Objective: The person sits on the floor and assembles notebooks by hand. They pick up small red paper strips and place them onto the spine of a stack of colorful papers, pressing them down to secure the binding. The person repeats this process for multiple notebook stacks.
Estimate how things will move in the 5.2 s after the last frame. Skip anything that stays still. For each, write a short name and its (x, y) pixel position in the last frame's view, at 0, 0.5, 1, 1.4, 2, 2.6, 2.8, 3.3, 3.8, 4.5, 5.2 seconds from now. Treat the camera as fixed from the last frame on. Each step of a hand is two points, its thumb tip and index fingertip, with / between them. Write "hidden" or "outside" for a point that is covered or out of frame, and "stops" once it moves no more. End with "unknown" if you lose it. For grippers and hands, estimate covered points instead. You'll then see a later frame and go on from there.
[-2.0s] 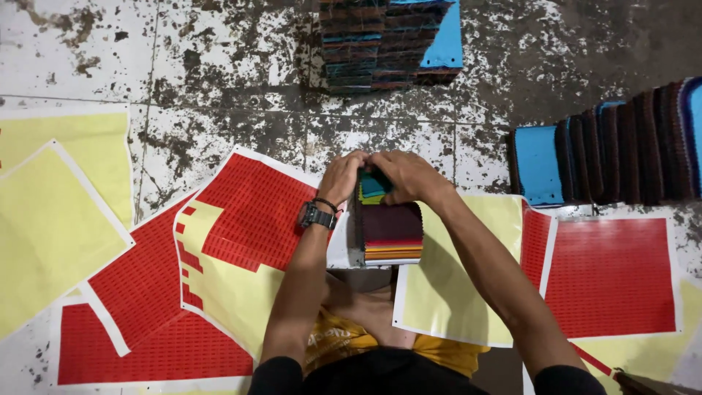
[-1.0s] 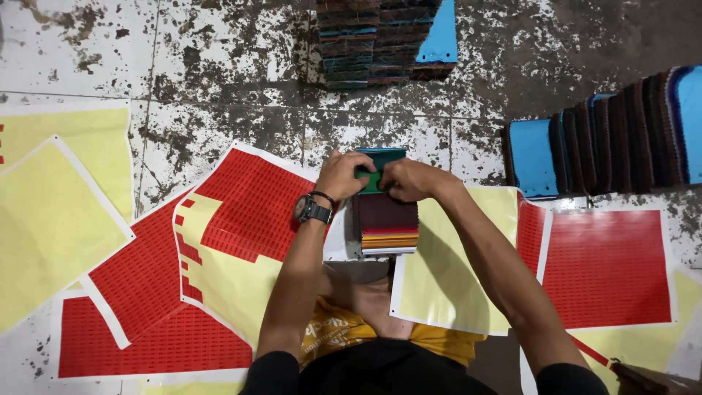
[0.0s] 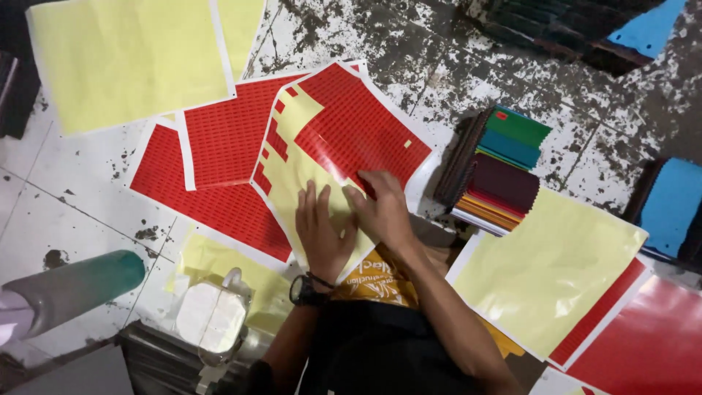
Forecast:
small red sticker: hidden hidden hidden hidden hidden hidden hidden (309, 175) (309, 173) (295, 169) (306, 174)
left hand: (354, 216)/(328, 186) (344, 206)/(336, 188) (349, 207)/(351, 193) (354, 206)/(338, 172) (349, 208)/(345, 191) (336, 201)/(329, 182) (338, 202)/(325, 176) (331, 195)/(305, 170) (329, 196)/(305, 171) (323, 192)/(289, 168) (320, 197)/(279, 165)
right hand: (348, 190)/(358, 172) (344, 190)/(363, 173) (351, 194)/(360, 176) (345, 190)/(362, 173) (361, 182)/(361, 182) (345, 185)/(352, 179) (352, 176)/(354, 177) (339, 184)/(350, 170) (355, 166)/(357, 167) (347, 174)/(347, 171) (335, 181)/(344, 167)

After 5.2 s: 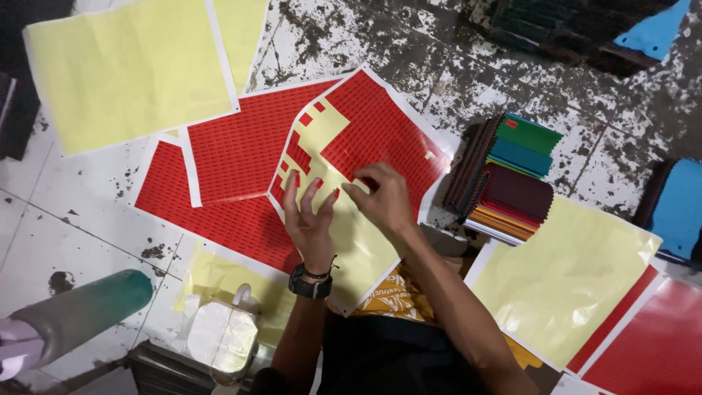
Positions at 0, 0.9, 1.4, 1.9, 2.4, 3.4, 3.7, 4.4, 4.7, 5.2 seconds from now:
small red sticker: (335, 195) (338, 192) (327, 183) (330, 185) (347, 169) (497, 118) (503, 120) (526, 126) (520, 130) (508, 129)
small red sticker: (318, 183) (319, 184) (310, 178) (315, 180) (334, 158) hidden hidden hidden hidden hidden
small red sticker: (296, 180) (298, 177) (287, 174) (292, 175) (314, 154) hidden hidden hidden hidden hidden
small red sticker: hidden hidden (279, 178) (285, 178) (301, 157) hidden hidden hidden hidden hidden
small red sticker: hidden hidden (312, 234) (310, 233) (322, 212) (463, 155) (459, 151) (491, 159) hidden hidden
small red sticker: hidden hidden hidden hidden (335, 219) (459, 166) (457, 162) hidden hidden hidden
left hand: (333, 206)/(291, 176) (309, 207)/(293, 173) (287, 190)/(276, 173) (293, 188)/(286, 171) (306, 166)/(299, 154) (493, 115)/(499, 117) (494, 109)/(507, 120) (524, 111)/(540, 123) (517, 124)/(518, 105) (496, 132)/(502, 122)
right hand: (346, 189)/(355, 175) (355, 175)/(355, 177) (342, 187)/(353, 171) (351, 170)/(352, 169) (344, 229)/(343, 210) (524, 132)/(530, 139) (520, 166)/(522, 157) (525, 139)/(524, 136) (520, 139)/(520, 136) (516, 144)/(516, 140)

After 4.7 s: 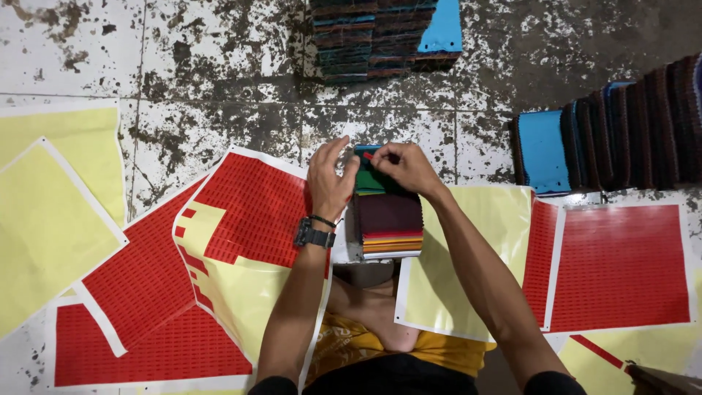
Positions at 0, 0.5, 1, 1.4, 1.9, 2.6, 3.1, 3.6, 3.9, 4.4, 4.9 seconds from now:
small red sticker: hidden hidden hidden (339, 147) (358, 159) (364, 157) (366, 157) hidden hidden hidden hidden
small red sticker: hidden hidden hidden hidden hidden hidden hidden (344, 153) (360, 155) stops
left hand: (355, 158)/(351, 140) (352, 165)/(353, 155) (362, 160)/(351, 152) (341, 163)/(340, 142) (350, 172)/(354, 144) (352, 159)/(349, 146) (361, 159)/(349, 139) (332, 156)/(333, 136) (346, 159)/(349, 136) (352, 165)/(355, 140) (353, 162)/(349, 146)
right hand: (371, 164)/(370, 162) (375, 166)/(376, 162) (379, 160)/(379, 145) (380, 157)/(386, 162) (365, 165)/(364, 160) (369, 160)/(369, 161) (380, 159)/(378, 153) (373, 186)/(377, 173) (373, 170)/(369, 166) (371, 163)/(367, 161) (371, 163)/(372, 162)

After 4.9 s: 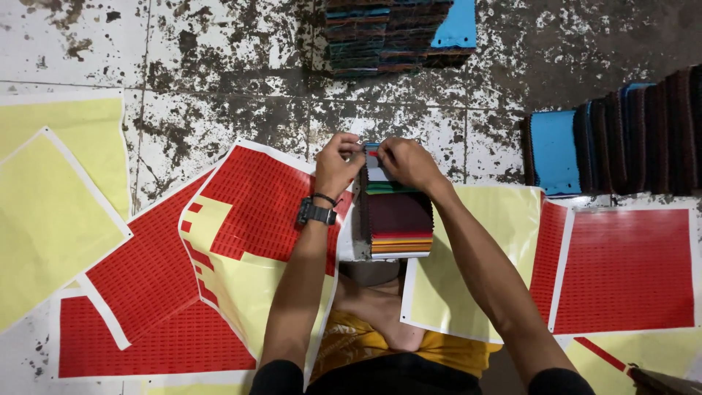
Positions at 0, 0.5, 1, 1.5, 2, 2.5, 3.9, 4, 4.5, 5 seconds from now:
small red sticker: (340, 186) (338, 184) (337, 183) (349, 180) (347, 179) (344, 178) hidden hidden (383, 150) (380, 141)
left hand: (362, 157)/(358, 140) (368, 151)/(358, 132) (355, 144)/(360, 130) (359, 155)/(356, 140) (371, 157)/(360, 144) (354, 138)/(355, 134) (364, 138)/(361, 125) (364, 142)/(362, 126) (369, 145)/(373, 139) (375, 147)/(376, 138)
right hand: (381, 158)/(381, 158) (392, 155)/(392, 153) (385, 164)/(382, 160) (381, 159)/(378, 159) (388, 160)/(387, 147) (393, 181)/(395, 171) (380, 167)/(374, 156) (380, 168)/(375, 164) (387, 154)/(386, 156) (388, 148)/(382, 146)

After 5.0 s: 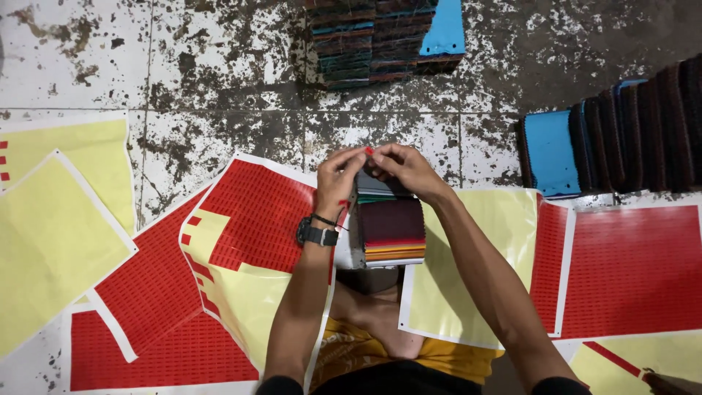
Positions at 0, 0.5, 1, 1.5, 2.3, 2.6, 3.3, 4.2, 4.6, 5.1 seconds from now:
small red sticker: (343, 203) hidden hidden hidden hidden hidden (355, 173) (360, 164) hidden hidden
left hand: (364, 157)/(365, 148) (350, 166)/(350, 151) (362, 165)/(356, 154) (365, 165)/(354, 153) (352, 131)/(363, 130) (345, 132)/(352, 127) (345, 136)/(346, 131) (347, 155)/(346, 148) (365, 164)/(354, 151) (353, 170)/(347, 153)
right hand: (377, 157)/(372, 156) (374, 165)/(374, 168) (372, 170)/(374, 170) (382, 163)/(386, 161) (371, 179)/(366, 176) (373, 179)/(371, 175) (371, 172)/(371, 174) (372, 166)/(374, 169) (373, 171)/(373, 167) (387, 163)/(388, 164)

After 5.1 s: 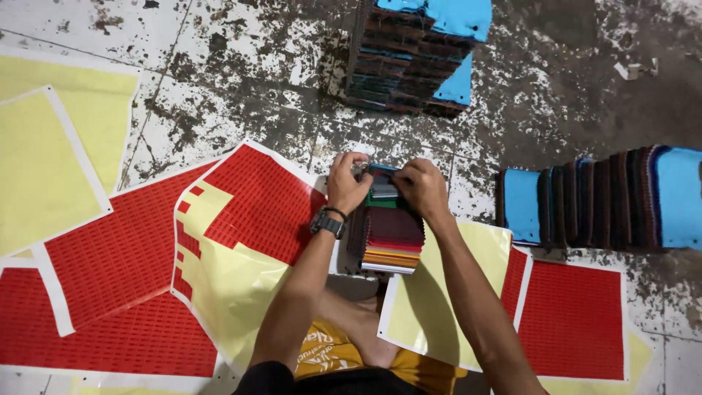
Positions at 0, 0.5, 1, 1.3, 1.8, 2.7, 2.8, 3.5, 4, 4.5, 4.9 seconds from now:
multicolored fabric swatch book: (391, 219) (389, 222) (398, 222) (393, 223) (388, 222) (361, 230) stops
partly peeled red sticker sheet: (248, 244) (248, 244) (248, 244) (248, 244) (248, 244) (249, 255) (248, 255) (246, 259) (248, 256) (240, 257) (230, 263)
left hand: (366, 176)/(365, 159) (364, 196)/(381, 177) (377, 182)/(387, 177) (377, 197)/(386, 184) (350, 204)/(354, 195) (238, 275)/(216, 261) (236, 276)/(216, 260) (216, 273)/(207, 266) (206, 270)/(203, 265) (221, 269)/(205, 258) (219, 273)/(201, 259)
right hand: (395, 177)/(397, 178) (407, 210)/(391, 177) (392, 196)/(390, 186) (389, 200)/(384, 196) (394, 200)/(384, 194) (218, 253)/(225, 246) (216, 254)/(222, 249) (218, 259)/(224, 247) (226, 251)/(227, 243) (218, 257)/(222, 248) (224, 250)/(227, 252)

